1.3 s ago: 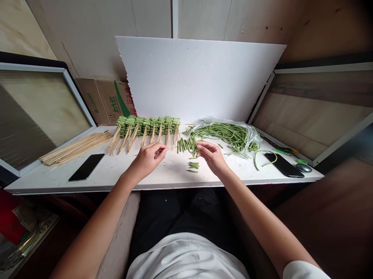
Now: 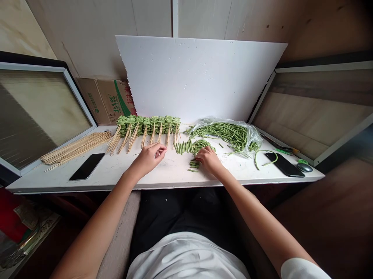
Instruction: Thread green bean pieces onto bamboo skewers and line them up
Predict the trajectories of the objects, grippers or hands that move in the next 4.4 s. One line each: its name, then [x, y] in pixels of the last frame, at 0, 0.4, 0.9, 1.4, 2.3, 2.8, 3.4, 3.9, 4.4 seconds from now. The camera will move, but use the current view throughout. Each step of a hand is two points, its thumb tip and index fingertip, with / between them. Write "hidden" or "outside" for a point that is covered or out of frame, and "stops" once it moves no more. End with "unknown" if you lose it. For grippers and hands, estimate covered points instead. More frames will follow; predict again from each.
green bean piece: [196, 160] [198, 148] [198, 144] [198, 144] [198, 144] [196, 146] [195, 147] [195, 146] hidden
right hand: [198, 157]/[194, 158] [198, 148]/[198, 147] [201, 142]/[198, 143] [200, 142]/[197, 144] [199, 143]/[198, 146] [198, 144]/[196, 147] [197, 145]/[195, 149] [197, 144]/[195, 147] [197, 149]/[195, 151]

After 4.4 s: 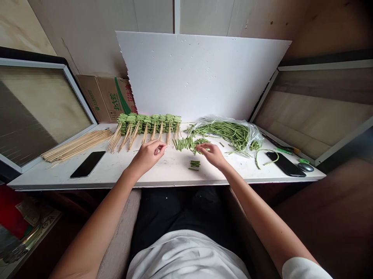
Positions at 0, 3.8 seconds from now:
bamboo skewer loaded with green bean pieces: [178, 144] [158, 120]
left hand: [165, 148]/[166, 148] [160, 121]/[158, 119]

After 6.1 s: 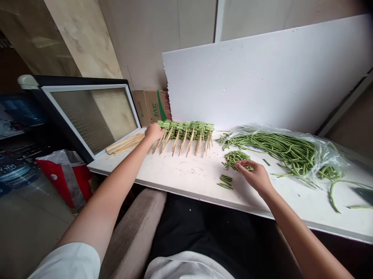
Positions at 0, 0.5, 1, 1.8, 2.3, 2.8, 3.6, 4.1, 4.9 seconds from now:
thin bamboo skewer: hidden hidden hidden hidden hidden hidden [121, 146] [128, 139] [209, 150]
right hand: [235, 163]/[236, 166] [228, 159]/[231, 161] [222, 163]/[226, 163] [220, 166]/[224, 166] [221, 167]/[226, 168] [225, 168]/[229, 170] [226, 171]/[231, 171] [225, 167]/[228, 167] [265, 148]/[259, 148]

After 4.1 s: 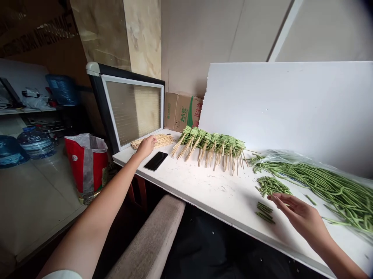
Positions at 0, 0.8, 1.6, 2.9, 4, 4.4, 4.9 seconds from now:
thin bamboo skewer: [157, 139] [266, 175] [268, 183] [275, 186] [272, 188] [266, 188] [273, 191]
green bean piece: hidden [362, 196] [358, 201] [352, 197] [349, 199] [349, 199] [355, 201]
left hand: [155, 142]/[156, 142] [246, 170]/[248, 174] [242, 175]/[241, 179] [254, 182]/[252, 184] [250, 183]/[251, 188] [236, 184]/[247, 191] [257, 191]/[251, 192]
right hand: [271, 198]/[270, 197] [370, 198]/[348, 193] [367, 205]/[339, 197] [361, 201]/[345, 199] [356, 201]/[337, 200] [358, 204]/[337, 203] [366, 203]/[342, 201]

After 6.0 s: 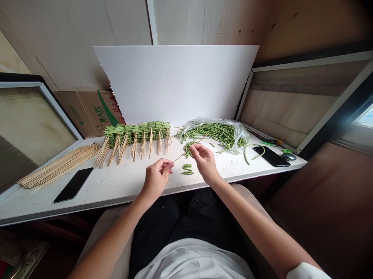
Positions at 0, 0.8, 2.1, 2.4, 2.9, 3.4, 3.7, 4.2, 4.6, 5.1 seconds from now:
thin bamboo skewer: [178, 158] [167, 153] [170, 152] [169, 154] [169, 154] [169, 155] [169, 157] [167, 156] [168, 157] [171, 159]
green bean piece: [190, 149] [177, 146] [182, 147] [180, 149] [180, 150] [180, 151] [180, 152] [178, 153] [177, 155] [182, 156]
green bean piece: hidden [187, 167] [200, 140] [200, 140] [198, 142] [197, 142] [197, 144] [192, 150] [188, 152] [184, 155]
left hand: [173, 163]/[172, 167] [160, 158]/[162, 160] [158, 158]/[162, 159] [155, 159]/[160, 160] [151, 161]/[160, 161] [149, 164]/[159, 162] [148, 166]/[161, 162] [144, 164]/[158, 162] [148, 167]/[159, 164] [150, 168]/[162, 165]
right hand: [190, 146]/[190, 151] [187, 169]/[189, 172] [202, 140]/[199, 140] [201, 141]/[199, 141] [198, 142]/[197, 143] [197, 144]/[196, 145] [197, 143]/[198, 148] [194, 146]/[196, 152] [188, 151]/[190, 152] [184, 154]/[185, 157]

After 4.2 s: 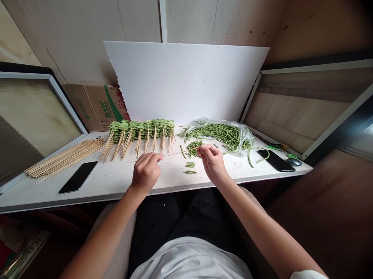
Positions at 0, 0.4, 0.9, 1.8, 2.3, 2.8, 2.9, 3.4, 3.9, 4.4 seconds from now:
green bean piece: [198, 150] [194, 151] [189, 154] [180, 148] [183, 153] stops
green bean piece: [190, 164] [190, 164] [190, 164] [190, 164] [189, 164] [199, 149] [202, 145] stops
left hand: [150, 161]/[163, 160] [152, 164]/[164, 161] [155, 165]/[167, 163] [157, 159]/[164, 159] stops
right hand: [200, 146]/[201, 151] [195, 150]/[196, 151] [190, 153]/[190, 156] [190, 166]/[190, 166] [191, 165]/[190, 166] [197, 148]/[197, 148] [202, 144]/[200, 145] stops

